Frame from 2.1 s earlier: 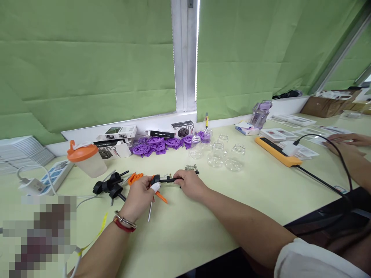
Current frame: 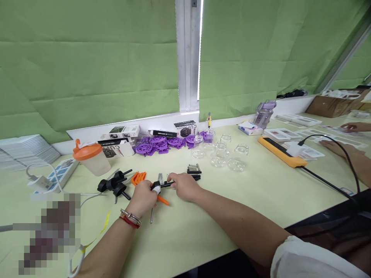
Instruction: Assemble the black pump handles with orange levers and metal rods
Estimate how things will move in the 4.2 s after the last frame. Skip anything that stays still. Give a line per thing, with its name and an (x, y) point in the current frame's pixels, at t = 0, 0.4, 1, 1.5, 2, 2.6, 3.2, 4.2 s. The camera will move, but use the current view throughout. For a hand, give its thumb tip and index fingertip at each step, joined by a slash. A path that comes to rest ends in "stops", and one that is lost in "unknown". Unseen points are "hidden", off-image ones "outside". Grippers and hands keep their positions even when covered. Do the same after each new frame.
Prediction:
black pump head with metal tube: (155, 185) (155, 185) (154, 185) (155, 185) (155, 185) (154, 185) (155, 185) (150, 179)
orange lever: (163, 200) (162, 199) (161, 200) (161, 200) (161, 200) (161, 200) (161, 200) (153, 200)
left hand: (160, 190)/(158, 192) (159, 190)/(157, 193) (157, 192)/(156, 193) (156, 191)/(156, 193) (156, 191)/(156, 193) (157, 190)/(156, 192) (157, 189)/(157, 193) (154, 182)/(152, 182)
right hand: (176, 187)/(168, 182) (175, 187)/(168, 182) (175, 187)/(168, 182) (175, 187)/(167, 181) (175, 187)/(168, 181) (176, 187)/(168, 184) (174, 186)/(168, 185) (168, 185)/(168, 183)

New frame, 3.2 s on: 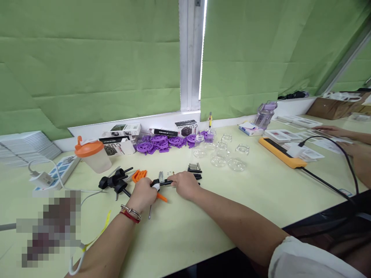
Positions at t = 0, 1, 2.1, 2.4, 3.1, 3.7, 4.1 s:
orange lever: (162, 198) (153, 198) (162, 200) stops
left hand: (158, 187)/(157, 190) (155, 180)/(153, 180) (158, 186)/(158, 185) stops

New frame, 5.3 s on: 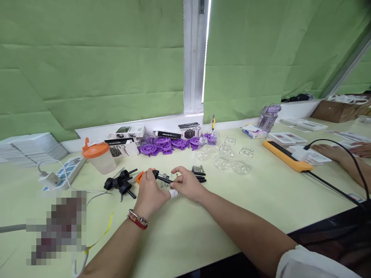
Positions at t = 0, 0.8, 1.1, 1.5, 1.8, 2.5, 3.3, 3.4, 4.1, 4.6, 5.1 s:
black pump head with metal tube: (155, 175) (157, 175) (144, 170) (134, 168) (131, 168) (133, 168) (156, 172) (160, 174) (157, 183) (155, 189) (155, 189)
black plastic sleeve: (167, 181) (168, 182) (162, 176) (152, 173) (147, 172) (150, 173) (171, 186) (171, 184) (191, 190) stops
left hand: (170, 189)/(157, 170) (173, 187)/(167, 178) (167, 179)/(156, 171) (156, 175)/(147, 168) (154, 172)/(143, 167) (157, 174)/(145, 167) (174, 190)/(166, 178) (177, 192)/(169, 181) (168, 193)/(168, 187) (178, 196)/(184, 199) (169, 198)/(177, 200)
right hand: (172, 185)/(171, 175) (171, 184)/(169, 178) (183, 168)/(179, 167) (200, 159)/(197, 155) (205, 156)/(202, 152) (191, 176)/(186, 176) (172, 181)/(170, 184) (173, 188)/(172, 188) (201, 192)/(199, 194) (200, 193)/(201, 195) (201, 190)/(196, 189)

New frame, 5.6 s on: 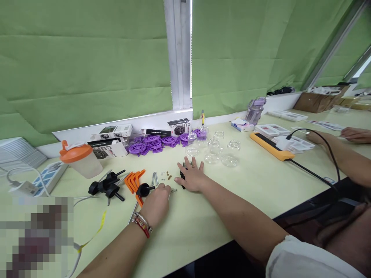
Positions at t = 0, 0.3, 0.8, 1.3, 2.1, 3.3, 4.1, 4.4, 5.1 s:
black pump head with metal tube: (144, 190) (144, 190) (144, 190) (144, 190) (144, 190) (144, 190) (151, 187) (159, 187) (160, 188)
orange lever: (139, 200) (139, 200) (139, 200) (139, 200) (139, 200) (139, 200) (146, 208) stops
small metal spring: (173, 190) (173, 190) (173, 189) (174, 188) (179, 155) (186, 161) hidden hidden hidden
left hand: (159, 198)/(167, 197) (159, 198)/(167, 198) (160, 196)/(168, 196) (161, 196)/(169, 195) (163, 197)/(172, 192) (132, 181)/(136, 181) (150, 193)/(150, 188) (157, 193)/(158, 183) (158, 194)/(161, 184)
right hand: (174, 179)/(178, 164) (173, 176)/(177, 165) (172, 174)/(173, 161) (179, 191)/(177, 184) (179, 158)/(176, 156) (189, 159)/(189, 159) (171, 173)/(169, 175) (166, 202)/(156, 177) (166, 201)/(158, 182)

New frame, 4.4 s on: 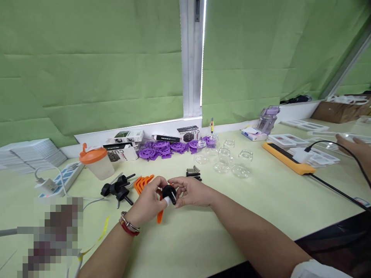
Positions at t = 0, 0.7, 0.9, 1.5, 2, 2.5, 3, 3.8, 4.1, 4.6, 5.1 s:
black pump head with metal tube: (169, 193) (169, 194) (170, 195) (167, 197) (133, 170) (128, 171) (140, 170) (99, 172) (107, 177) (113, 179) (116, 178)
orange lever: (160, 214) (157, 213) (161, 198) (150, 218) (135, 183) (139, 184) (148, 224) (144, 228) (147, 182) (140, 179) (145, 180)
small metal pivot pin: hidden hidden hidden (175, 190) (168, 183) (151, 187) (152, 180) hidden hidden hidden hidden
left hand: (166, 199)/(168, 189) (167, 200)/(171, 190) (169, 201)/(172, 191) (173, 205)/(172, 193) (135, 170)/(131, 168) (130, 170)/(127, 168) (140, 170)/(141, 166) (107, 172)/(93, 166) (113, 180)/(105, 172) (114, 183)/(111, 174) (115, 179)/(115, 173)
right hand: (175, 210)/(166, 183) (176, 208)/(167, 188) (176, 211)/(166, 184) (175, 193)/(173, 192) (170, 183)/(167, 183) (156, 192)/(156, 193) (152, 178)/(152, 180) (148, 235)/(151, 230) (151, 179)/(152, 180) (142, 173)/(143, 174) (151, 181)/(149, 177)

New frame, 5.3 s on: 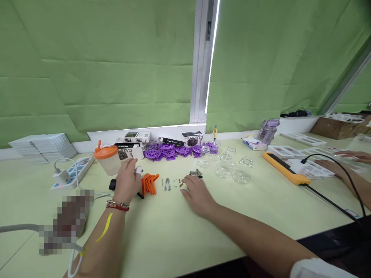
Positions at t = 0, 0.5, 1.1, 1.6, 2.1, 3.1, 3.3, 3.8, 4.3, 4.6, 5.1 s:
left hand: (140, 169)/(139, 158) (143, 221)/(130, 205) (144, 219)/(131, 203) (149, 222)/(137, 205) (178, 229)/(174, 201) (191, 214)/(192, 188) (193, 212)/(192, 187) (192, 210)/(192, 185) (193, 203)/(190, 181) (193, 199)/(189, 178) unknown
right hand: (183, 188)/(181, 181) (208, 200)/(215, 183) unknown

